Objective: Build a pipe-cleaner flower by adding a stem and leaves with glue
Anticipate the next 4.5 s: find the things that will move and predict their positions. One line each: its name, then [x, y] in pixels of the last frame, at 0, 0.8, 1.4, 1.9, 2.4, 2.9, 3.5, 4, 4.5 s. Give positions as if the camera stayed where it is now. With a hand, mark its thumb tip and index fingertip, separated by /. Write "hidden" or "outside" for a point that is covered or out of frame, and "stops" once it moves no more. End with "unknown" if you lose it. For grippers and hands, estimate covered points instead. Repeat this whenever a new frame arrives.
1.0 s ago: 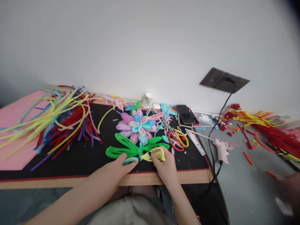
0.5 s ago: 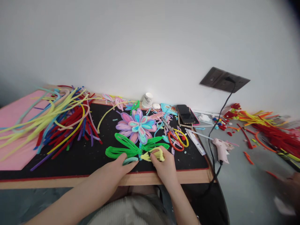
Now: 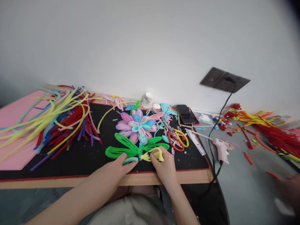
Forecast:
mint-green pipe-cleaner leaf: [129, 161] [120, 154] [126, 156] [127, 158] [131, 156] [132, 159] [132, 159] [131, 157] [127, 158]
left hand: [123, 177]/[136, 164] [121, 153]/[119, 142] [125, 156]/[121, 157] [128, 155]/[117, 164] [129, 155]/[123, 163] [130, 159]/[129, 164] [130, 160]/[129, 164] [132, 157]/[130, 156] [120, 164]/[117, 158]
right hand: [152, 154]/[153, 157] [160, 152]/[162, 153] [156, 154]/[156, 151] [156, 154]/[156, 151] [156, 154]/[156, 151] [156, 154]/[155, 152] [156, 154]/[156, 152] [156, 155]/[156, 152] [158, 153]/[158, 151]

